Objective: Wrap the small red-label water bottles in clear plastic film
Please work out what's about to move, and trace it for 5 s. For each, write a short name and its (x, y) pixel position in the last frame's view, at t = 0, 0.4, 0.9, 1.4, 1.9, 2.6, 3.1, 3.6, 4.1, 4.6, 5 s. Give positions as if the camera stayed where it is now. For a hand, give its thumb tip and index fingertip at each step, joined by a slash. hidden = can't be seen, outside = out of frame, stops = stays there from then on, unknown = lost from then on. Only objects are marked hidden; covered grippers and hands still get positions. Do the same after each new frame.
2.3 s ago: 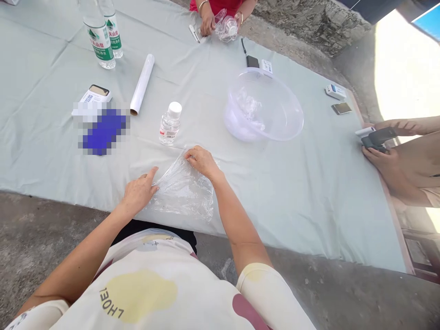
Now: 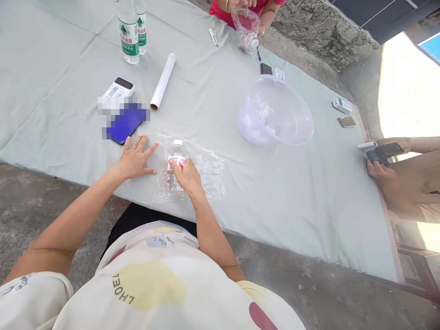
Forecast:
small red-label water bottle: (176, 165) (172, 165) (172, 164) (168, 163) (169, 163) (170, 164) (173, 163) (178, 157) (181, 160) (179, 158) (183, 158)
left hand: (156, 169)/(157, 145) (159, 181)/(157, 181) (154, 179)/(156, 183) (168, 184)/(158, 178) (171, 182)/(160, 176) (173, 182)/(161, 177) (177, 183)/(162, 164) (170, 176)/(167, 162) (172, 177)/(172, 167) (176, 177)/(172, 163) (179, 180)/(177, 169)
right hand: (170, 160)/(180, 167) (169, 162)/(179, 164) (168, 161)/(177, 159) (180, 135)/(180, 130) (238, 139)/(239, 133) (176, 144)/(174, 139) (175, 131)/(173, 133) (201, 139)/(196, 140) (232, 164)/(229, 163) (197, 196)/(189, 194) (202, 212)/(194, 213)

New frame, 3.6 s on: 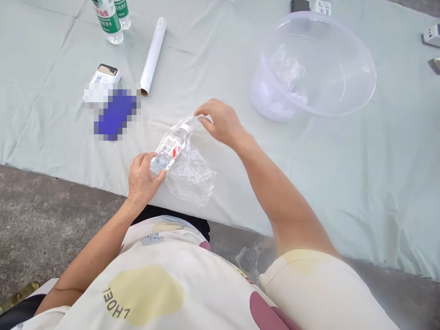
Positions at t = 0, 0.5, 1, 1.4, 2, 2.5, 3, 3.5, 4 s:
small red-label water bottle: (171, 148) (176, 152) (174, 151) (179, 150) (188, 158) (195, 162) (203, 166) (215, 175) (231, 177)
clear plastic film sheet: (189, 168) (199, 161) (202, 158) (200, 166) (203, 168) (203, 169) (209, 167) (216, 175) (233, 175)
left hand: (161, 171)/(157, 156) (165, 172)/(165, 160) (168, 171)/(162, 157) (173, 174)/(171, 162) (176, 182)/(187, 175) (183, 192)/(194, 191) (203, 213)/(209, 205) (196, 186)/(199, 180) (230, 204)/(224, 186)
right hand: (193, 125)/(189, 126) (239, 150)/(236, 149) (195, 191)/(187, 189) (201, 209)/(193, 209) (228, 113)/(229, 105) (213, 134)/(211, 131) (237, 128)/(232, 127) (231, 167)/(226, 163) (244, 180)/(240, 170)

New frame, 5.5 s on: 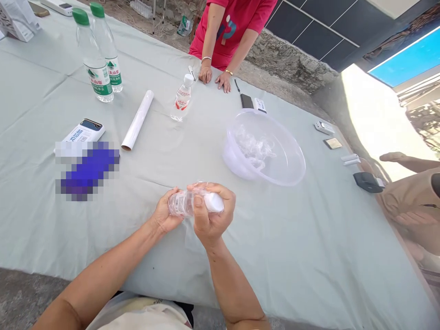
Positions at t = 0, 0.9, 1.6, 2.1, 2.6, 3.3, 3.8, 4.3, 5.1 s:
small red-label water bottle: (194, 203) (206, 121) (234, 79) stops
small red-label water bottle: (182, 98) (182, 98) (174, 150) (170, 193) (173, 195) stops
clear plastic film sheet: (192, 203) (206, 121) (234, 79) stops
clear plastic film sheet: hidden hidden hidden hidden (257, 154) (205, 219) (180, 240) (177, 250) (193, 271)
left hand: (176, 185)/(185, 187) (190, 195)/(196, 196) (192, 206)/(195, 204) (191, 209)/(195, 206) (190, 208)/(194, 203) (197, 223)/(201, 223) (176, 248)/(181, 233) (158, 258)/(146, 259) (173, 270)/(180, 280)
right hand: (200, 194)/(208, 189) (208, 81)/(215, 69) (176, 149)/(176, 143) (172, 192)/(174, 179) (259, 161)/(255, 157) (200, 257)/(200, 244) (195, 255)/(204, 220) (216, 240)/(214, 236) (194, 265)/(198, 248)

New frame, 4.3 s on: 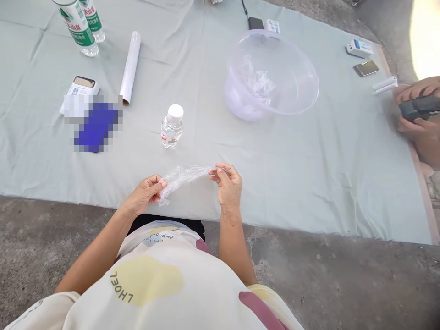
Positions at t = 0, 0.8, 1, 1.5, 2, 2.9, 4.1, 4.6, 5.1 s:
clear plastic film sheet: (184, 178) (199, 186) (201, 183) (183, 183) (174, 182) (179, 186) (175, 177) (174, 178) (183, 177)
translucent purple plastic basin: (271, 75) (271, 75) (271, 75) (271, 75) (272, 73) (262, 71) stops
left hand: (169, 181)/(160, 187) (181, 187)/(189, 199) (185, 191)/(185, 198) (160, 179)/(154, 180) (152, 174)/(146, 177) (157, 172)/(149, 175) (178, 187)/(185, 191) (168, 181)/(166, 169) (171, 183)/(167, 165)
right hand: (217, 167)/(216, 166) (197, 179)/(200, 170) (200, 176)/(201, 172) (211, 171)/(210, 171) (286, 103)/(278, 110) (231, 136)/(230, 134) (177, 178)/(176, 168) (202, 181)/(207, 178) (218, 180)/(221, 182)

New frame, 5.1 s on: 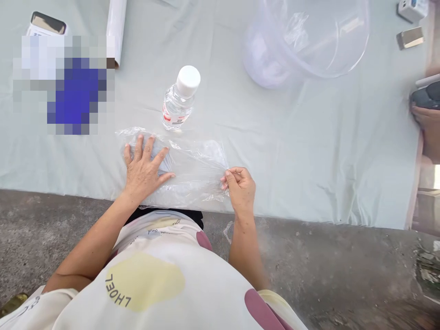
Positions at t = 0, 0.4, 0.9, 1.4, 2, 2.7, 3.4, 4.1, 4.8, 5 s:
small red-label water bottle: (180, 99) (180, 99) (220, 74) (183, 169) (164, 164) (154, 164) (158, 164) (160, 163) (163, 157) (166, 152)
left hand: (172, 172)/(167, 151) (178, 179)/(177, 149) (179, 180)/(175, 147) (175, 178)/(171, 140) (130, 153)/(131, 155) (145, 198)/(146, 202) (159, 196)/(146, 181) (155, 191)/(146, 174) (145, 187)/(153, 177) (145, 183)/(145, 171)
right hand: (226, 171)/(228, 173) (213, 139)/(230, 122) (196, 98)/(198, 86) (184, 167)/(174, 165) (154, 162)/(172, 168) (147, 182)/(163, 145) (184, 130)/(182, 132) (151, 123)/(144, 125) (195, 127)/(191, 130) (202, 121)/(199, 125)

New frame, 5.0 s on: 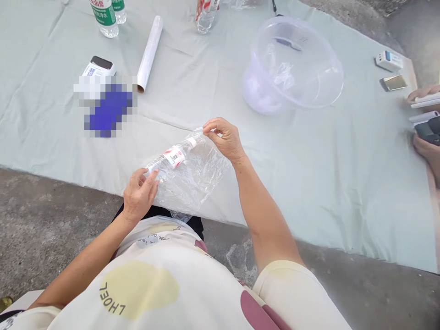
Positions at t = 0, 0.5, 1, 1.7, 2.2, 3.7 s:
small red-label water bottle: (175, 157) (171, 159) (171, 165) (204, 184) (213, 200) (210, 132)
clear plastic film sheet: (193, 172) (192, 173) (189, 180) (203, 186) (212, 201) (209, 131)
left hand: (154, 181)/(155, 171) (143, 178)/(142, 169) (160, 173)/(157, 166) (207, 220)/(210, 218) (223, 260)/(226, 259) (191, 128)/(198, 132)
right hand: (207, 133)/(205, 136) (220, 138)/(209, 139) (201, 149)/(183, 147) (227, 175)/(222, 176) (230, 176)/(226, 170) (225, 109)/(222, 104)

